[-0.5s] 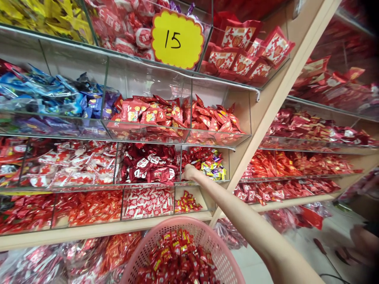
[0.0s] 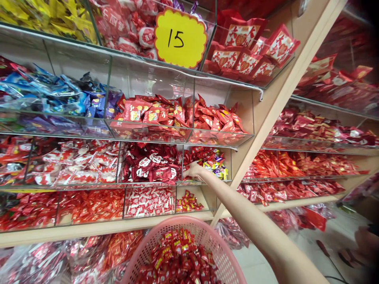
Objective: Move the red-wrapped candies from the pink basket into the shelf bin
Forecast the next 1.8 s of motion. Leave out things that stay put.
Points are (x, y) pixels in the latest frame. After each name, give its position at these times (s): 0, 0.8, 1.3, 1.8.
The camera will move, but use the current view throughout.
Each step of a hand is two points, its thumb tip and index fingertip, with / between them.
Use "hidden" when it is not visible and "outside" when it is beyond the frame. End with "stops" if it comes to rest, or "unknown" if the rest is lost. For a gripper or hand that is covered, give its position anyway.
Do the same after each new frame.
handful of red-wrapped candies: (188, 169) (187, 213) (179, 244) hidden
right hand: (180, 177)/(185, 174) (186, 227)/(191, 217) (180, 253)/(183, 243) (187, 267)/(189, 257)

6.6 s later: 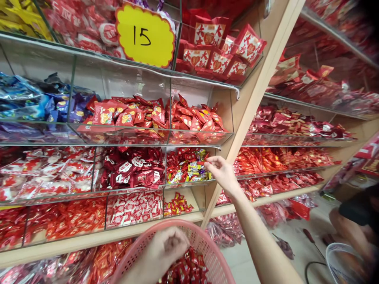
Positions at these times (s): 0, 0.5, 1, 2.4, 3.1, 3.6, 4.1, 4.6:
small red-wrapped candy: (207, 159) (208, 223) (203, 222) (190, 242) (190, 246) (185, 246) hidden hidden
small red-wrapped candy: hidden hidden hidden hidden (185, 198) (175, 244) (191, 247) hidden
left hand: (186, 241)/(186, 249) (192, 176)/(193, 179) (194, 173)/(192, 175) (187, 178)/(185, 177) (188, 198)/(187, 200) (179, 243)/(176, 242) (194, 251)/(191, 247) (192, 249)/(191, 252)
right hand: (206, 164)/(208, 162) (213, 225)/(212, 220) (207, 228)/(205, 221) (195, 234)/(191, 235) (195, 235)/(188, 234) (182, 250)/(188, 241) (198, 242)/(188, 239) (206, 256)/(206, 258)

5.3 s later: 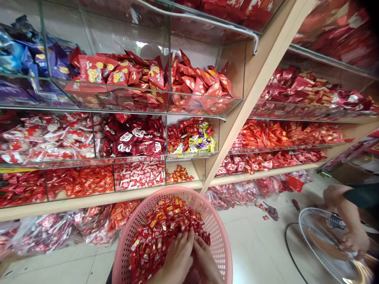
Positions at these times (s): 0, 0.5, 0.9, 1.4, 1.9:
left hand: (185, 255)/(193, 230) (187, 254)/(196, 233) (193, 249)/(200, 235) (203, 220)/(202, 210) (203, 223)/(201, 207)

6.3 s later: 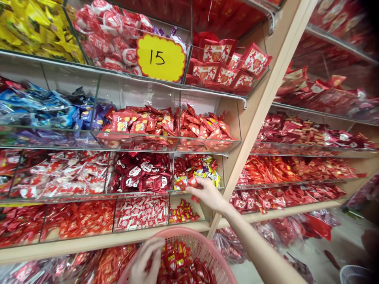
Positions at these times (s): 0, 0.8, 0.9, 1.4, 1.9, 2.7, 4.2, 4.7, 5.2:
small red-wrapped candy: (192, 183) (195, 235) (192, 236) (192, 242) hidden hidden hidden hidden hidden
right hand: (186, 187)/(187, 190) (189, 235)/(187, 243) (188, 236)/(186, 246) (191, 246)/(191, 258) (204, 281)/outside outside/(204, 283) (173, 172)/(173, 161) (180, 166)/(176, 164) (189, 165)/(186, 165)

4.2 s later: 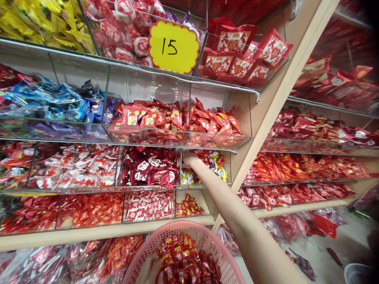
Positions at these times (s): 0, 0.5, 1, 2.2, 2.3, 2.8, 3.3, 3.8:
small red-wrapped candy: hidden hidden (198, 159) (196, 241) (196, 241) (170, 249) hidden hidden
right hand: (179, 167)/(179, 156) (186, 161)/(182, 159) (197, 160)/(194, 160) (201, 233)/(196, 232) (202, 232)/(196, 231) (208, 250)/(205, 243) (211, 273)/(213, 273) (208, 266)/(206, 266)

